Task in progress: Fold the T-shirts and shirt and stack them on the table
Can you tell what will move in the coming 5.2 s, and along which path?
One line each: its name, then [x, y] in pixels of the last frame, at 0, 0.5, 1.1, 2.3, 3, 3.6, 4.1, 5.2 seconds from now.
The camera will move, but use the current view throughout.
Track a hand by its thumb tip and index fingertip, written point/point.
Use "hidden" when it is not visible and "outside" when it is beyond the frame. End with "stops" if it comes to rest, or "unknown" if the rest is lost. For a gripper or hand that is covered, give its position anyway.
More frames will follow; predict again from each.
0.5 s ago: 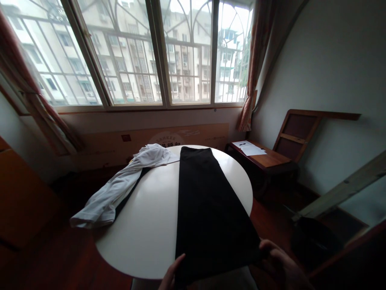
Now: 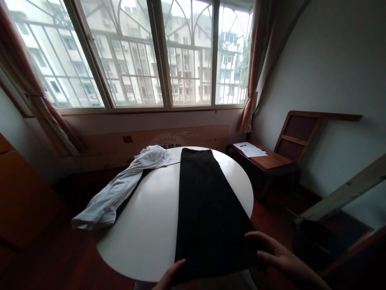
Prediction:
black T-shirt: [210, 213] [211, 212] [209, 209] [191, 227] [197, 188] [198, 189] [194, 182] [194, 182]
right hand: [258, 255]/[246, 237] [257, 251]/[249, 238] [256, 240]/[246, 233] [264, 220]/[253, 217] [209, 156]/[209, 157] [210, 160]/[212, 158] [206, 207]/[199, 191] [201, 166]/[203, 161]

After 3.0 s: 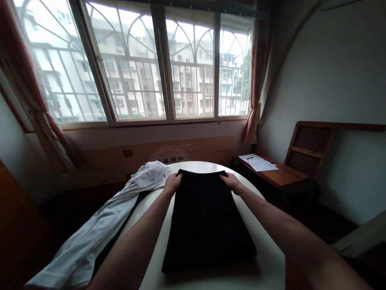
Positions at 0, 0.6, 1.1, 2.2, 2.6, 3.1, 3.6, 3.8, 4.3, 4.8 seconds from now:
black T-shirt: [206, 222] [206, 220] [204, 217] [204, 217] [204, 217] [204, 217] [205, 221] [206, 222] [203, 198] [203, 195]
left hand: [183, 174]/[183, 179] [182, 181]/[180, 182] [202, 198]/[199, 191] [210, 236]/[202, 212] [216, 248]/[215, 220] [215, 242]/[214, 217] [180, 196]/[175, 188] [183, 193]/[181, 183] [183, 176]/[178, 167] [185, 170]/[186, 169]
right hand: [218, 175]/[218, 176] [218, 178]/[220, 175] [220, 254]/[209, 226] [208, 187]/[210, 179] [186, 200]/[181, 192] [194, 186]/[192, 177] [216, 190]/[222, 176] [218, 192]/[218, 176] [213, 175]/[216, 167] [215, 170]/[215, 169]

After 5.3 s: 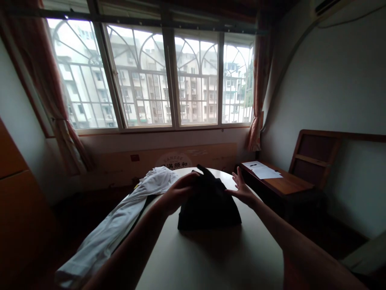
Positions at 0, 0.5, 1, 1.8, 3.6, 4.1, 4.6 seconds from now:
black T-shirt: [209, 203] [210, 262] [210, 287] outside [210, 225] [210, 220] [213, 219]
left hand: [200, 190]/[201, 182] outside outside outside [244, 283]/[256, 271] unknown
right hand: [225, 191]/[237, 168] outside/[227, 252] outside/[222, 273] outside [219, 182]/[223, 182] [214, 177]/[215, 173] [218, 175]/[218, 168]

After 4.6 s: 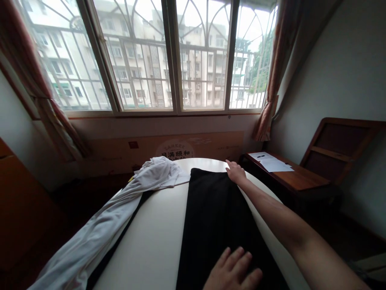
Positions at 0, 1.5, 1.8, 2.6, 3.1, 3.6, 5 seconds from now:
black T-shirt: [223, 227] [217, 220] [216, 219] [221, 242] [221, 242] [218, 245] [227, 270]
left hand: outside/[264, 273] [191, 166]/[192, 164] [207, 173]/[204, 169] [205, 169]/[199, 164] [196, 213]/[194, 201] outside unknown
right hand: [227, 169]/[227, 161] [222, 168]/[222, 167] [214, 172]/[215, 167] [215, 172]/[216, 166] [315, 226]/[304, 211] outside outside

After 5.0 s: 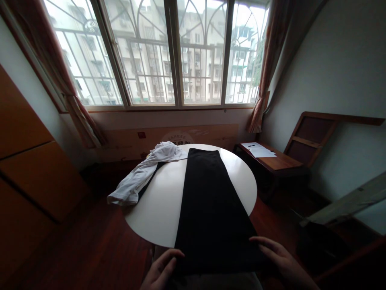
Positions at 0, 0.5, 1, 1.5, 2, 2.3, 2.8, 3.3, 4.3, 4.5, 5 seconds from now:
black T-shirt: [212, 213] [212, 209] [212, 200] [207, 170] [206, 173] [205, 174] [206, 172] [203, 163] stops
left hand: [174, 261]/[180, 259] [174, 247]/[179, 235] [178, 200]/[181, 202] [188, 137]/[190, 140] [192, 144]/[192, 147] [192, 146]/[191, 149] [192, 148]/[189, 147] [206, 168]/[204, 162] [226, 168]/[223, 162] [226, 170]/[223, 163] [198, 174]/[196, 167]
right hand: [258, 244]/[250, 241] [258, 245]/[249, 232] [259, 210]/[256, 203] [227, 140]/[225, 144] [218, 146]/[217, 149] [216, 149]/[216, 152] [217, 149]/[218, 147] [221, 166]/[221, 159] [222, 147]/[220, 143] [216, 146]/[215, 144] [214, 174]/[213, 167]

